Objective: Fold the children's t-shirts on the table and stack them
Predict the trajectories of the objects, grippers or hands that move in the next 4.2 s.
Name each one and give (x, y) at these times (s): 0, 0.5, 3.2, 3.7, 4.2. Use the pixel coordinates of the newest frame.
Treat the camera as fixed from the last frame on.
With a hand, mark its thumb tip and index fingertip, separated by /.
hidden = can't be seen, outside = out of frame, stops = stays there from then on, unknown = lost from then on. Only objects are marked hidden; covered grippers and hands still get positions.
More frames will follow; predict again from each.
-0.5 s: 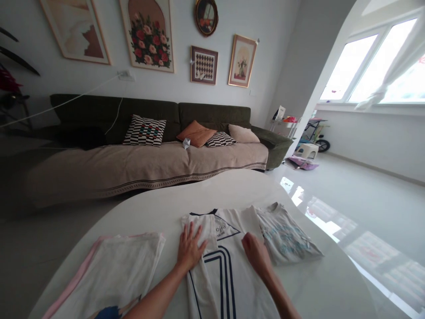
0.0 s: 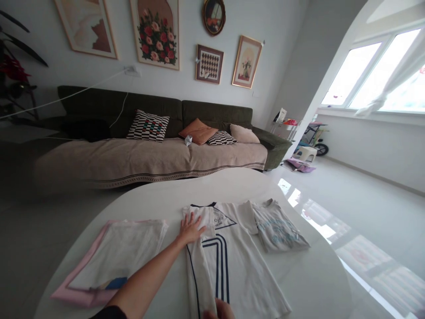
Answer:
white number 7 jersey with navy trim: (227, 261) (224, 254) (212, 256) (213, 251) (214, 264)
left hand: (206, 228)/(200, 217) (207, 228)/(205, 216) (218, 225)/(217, 213) (228, 230)/(223, 210) outside/(217, 314)

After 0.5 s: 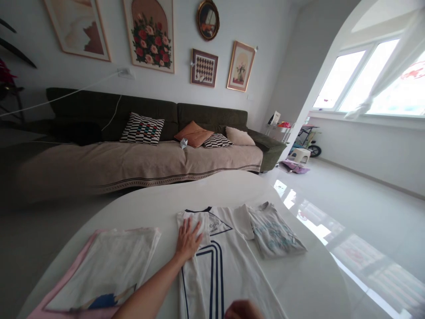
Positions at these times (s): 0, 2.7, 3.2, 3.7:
white number 7 jersey with navy trim: (219, 264) (206, 267) (208, 260) (209, 275)
left hand: (201, 236)/(200, 223) (213, 232)/(212, 219) (224, 237)/(219, 216) outside
right hand: (231, 293)/(231, 291) (219, 301)/(217, 278) unknown

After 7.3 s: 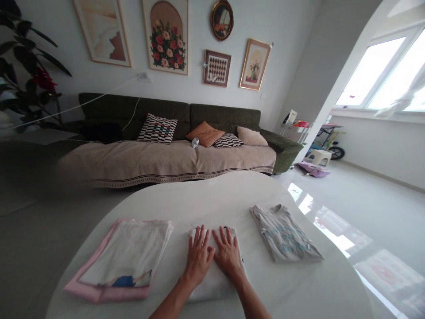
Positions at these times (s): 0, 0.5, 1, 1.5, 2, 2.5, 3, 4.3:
white number 7 jersey with navy trim: (213, 266) (213, 266) (213, 282) (213, 273) (218, 273) (231, 284) (230, 283) (287, 230)
left hand: (209, 252)/(208, 235) (202, 252)/(202, 236) (191, 247)/(190, 245) (186, 315)/(195, 311) (198, 259)/(204, 252) (234, 296)/(237, 279) (206, 281)/(207, 263) (266, 250)/(262, 242)
right hand: (211, 248)/(214, 232) (223, 244)/(225, 233) (228, 242)/(229, 239) (254, 301)/(242, 278) (198, 318)/(193, 312) (248, 267)/(246, 255) (252, 294)/(259, 280) (281, 236)/(287, 224)

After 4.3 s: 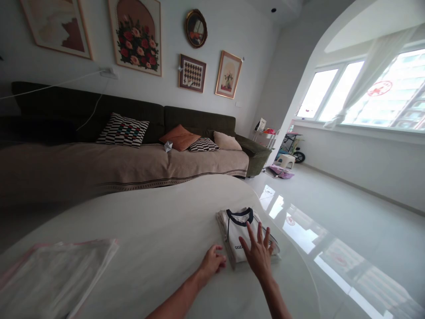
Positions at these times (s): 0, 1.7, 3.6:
white number 7 jersey with navy trim: (247, 234) (226, 262) (226, 262)
white t-shirt with blue print: (56, 282) outside (180, 199)
left hand: (224, 260)/(222, 251) outside outside/(26, 189)
right hand: (240, 242)/(246, 228) outside (240, 239)/(243, 224)

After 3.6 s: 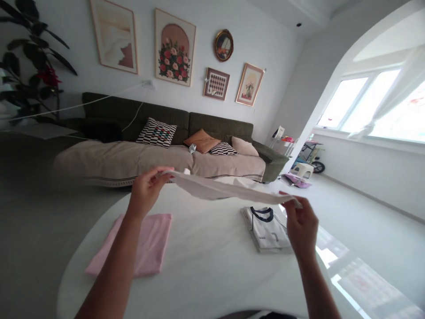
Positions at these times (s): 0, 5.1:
white t-shirt with blue print: (226, 189) (216, 247)
left hand: (171, 176)/(173, 171) (201, 211)/(203, 205)

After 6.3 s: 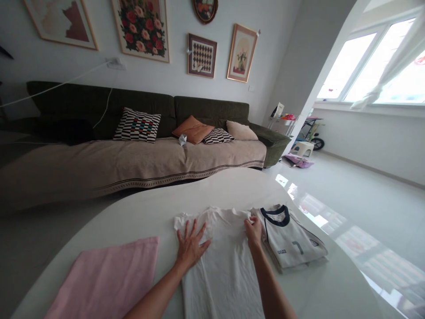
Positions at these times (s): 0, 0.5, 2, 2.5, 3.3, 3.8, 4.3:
white t-shirt with blue print: (221, 266) (212, 268) (206, 284) (204, 280) (206, 275) (207, 271) (206, 270)
left hand: (208, 241)/(206, 224) (205, 247)/(199, 227) (205, 260)/(204, 237) unknown
right hand: (247, 217)/(247, 217) (223, 268)/(221, 247) unknown

